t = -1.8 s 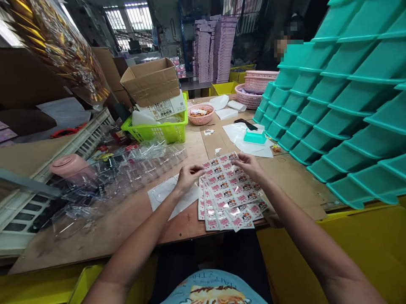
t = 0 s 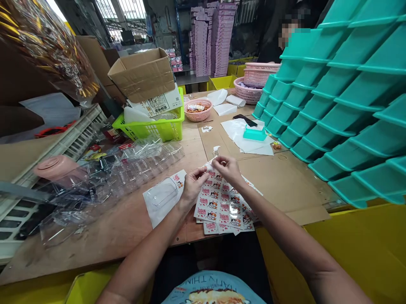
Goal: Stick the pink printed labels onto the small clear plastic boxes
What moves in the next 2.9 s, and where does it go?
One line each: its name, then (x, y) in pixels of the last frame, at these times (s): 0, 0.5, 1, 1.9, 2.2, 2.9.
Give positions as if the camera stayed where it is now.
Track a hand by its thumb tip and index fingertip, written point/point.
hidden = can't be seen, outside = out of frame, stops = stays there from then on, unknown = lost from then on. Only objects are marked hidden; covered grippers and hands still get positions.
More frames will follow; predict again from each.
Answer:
sheet of pink printed labels: (219, 197) (209, 202) (198, 197) stops
small clear plastic box: (162, 194) (162, 194) (162, 196) (188, 188) (197, 195) (195, 194)
pink printed label: hidden (211, 165) (221, 155) (194, 184) (196, 196) (193, 197)
left hand: (210, 173)/(209, 170) (213, 177)/(215, 159) (180, 194)/(180, 177) (188, 193)/(191, 183) (200, 201)/(203, 192) (199, 203)/(201, 193)
right hand: (215, 160)/(214, 165) (215, 163)/(212, 159) (234, 159)/(233, 157) (225, 223)/(207, 184) (224, 223)/(205, 196) (218, 214)/(203, 197)

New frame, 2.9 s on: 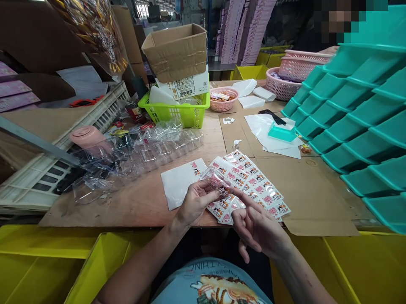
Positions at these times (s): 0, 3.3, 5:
sheet of pink printed labels: (231, 182) (202, 178) (217, 174)
right hand: (248, 206)/(228, 187) (217, 163)/(222, 157) (279, 134)/(275, 139)

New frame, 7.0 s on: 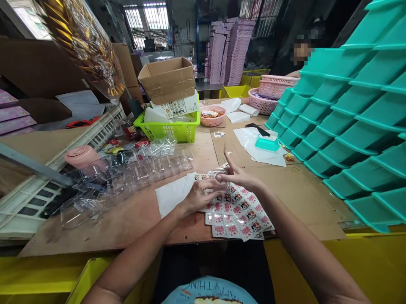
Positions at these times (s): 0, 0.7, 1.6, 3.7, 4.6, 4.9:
sheet of pink printed labels: (214, 191) (214, 191) (214, 191) (200, 194) (241, 196) (234, 195)
small clear plastic box: (211, 187) (200, 186) (200, 190) hidden hidden hidden
pink printed label: (215, 151) (208, 186) (204, 189) hidden hidden hidden
left hand: (223, 192)/(225, 187) (203, 192)/(205, 184) (204, 193)/(205, 185) (205, 189)/(205, 181) (215, 192)/(216, 185) (218, 187)/(216, 186)

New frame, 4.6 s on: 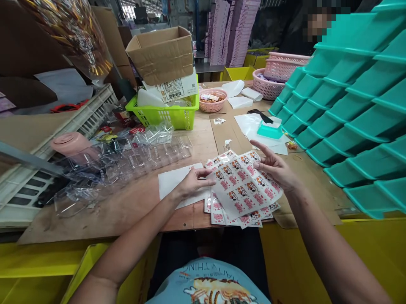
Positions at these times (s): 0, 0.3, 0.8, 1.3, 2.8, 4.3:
sheet of pink printed labels: (242, 185) (236, 184) (230, 191) (228, 185) (220, 202) (225, 169)
left hand: (216, 181)/(217, 174) (219, 176)/(217, 175) (217, 179)/(219, 182) (218, 181)/(216, 177) (211, 186)/(214, 171) (212, 183)/(219, 166)
right hand: (256, 164)/(253, 142) (240, 163)/(237, 158) (224, 171)/(223, 176) (220, 179)/(217, 179) (222, 181)/(220, 180) (224, 171)/(221, 154)

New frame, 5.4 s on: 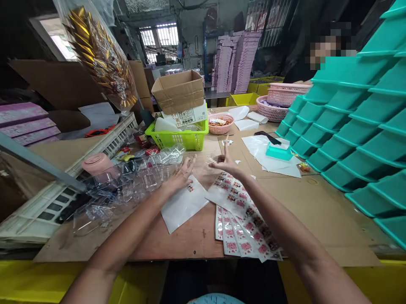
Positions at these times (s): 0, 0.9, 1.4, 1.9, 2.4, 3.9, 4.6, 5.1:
white backing sheet: (184, 204) (184, 204) (184, 204) (184, 204) (184, 204) (201, 212) (221, 224) (221, 217)
small clear plastic box: (189, 163) (221, 205) (220, 206) (221, 207) (224, 206) hidden hidden hidden
pink printed label: (227, 141) (226, 205) (224, 207) (224, 207) (226, 205) hidden hidden hidden
pink printed label: (190, 186) (190, 186) (190, 186) (190, 186) (190, 186) (198, 190) (216, 198) (234, 185)
left hand: (195, 182)/(199, 158) (228, 210)/(228, 199) (227, 212)/(229, 203) (219, 203)/(226, 202) (221, 200)/(228, 199) (198, 202)/(199, 198) (217, 202)/(220, 204) (212, 201)/(214, 200)
right hand: (207, 166)/(221, 144) (268, 223)/(237, 209) (262, 218)/(234, 209) (257, 219)/(232, 209) (248, 223)/(235, 209) unknown

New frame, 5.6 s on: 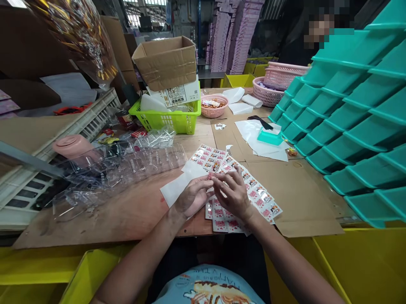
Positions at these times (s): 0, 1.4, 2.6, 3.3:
small clear plastic box: (180, 155) (192, 174) (205, 182) (204, 181)
pink printed label: (211, 177) (201, 131) (208, 183) (207, 181)
left hand: (214, 184)/(224, 176) (194, 163)/(201, 169) (212, 188)/(212, 179) (209, 187)/(210, 178)
right hand: (217, 189)/(211, 182) (209, 192)/(208, 140) (237, 216)/(215, 190) (232, 208)/(213, 189)

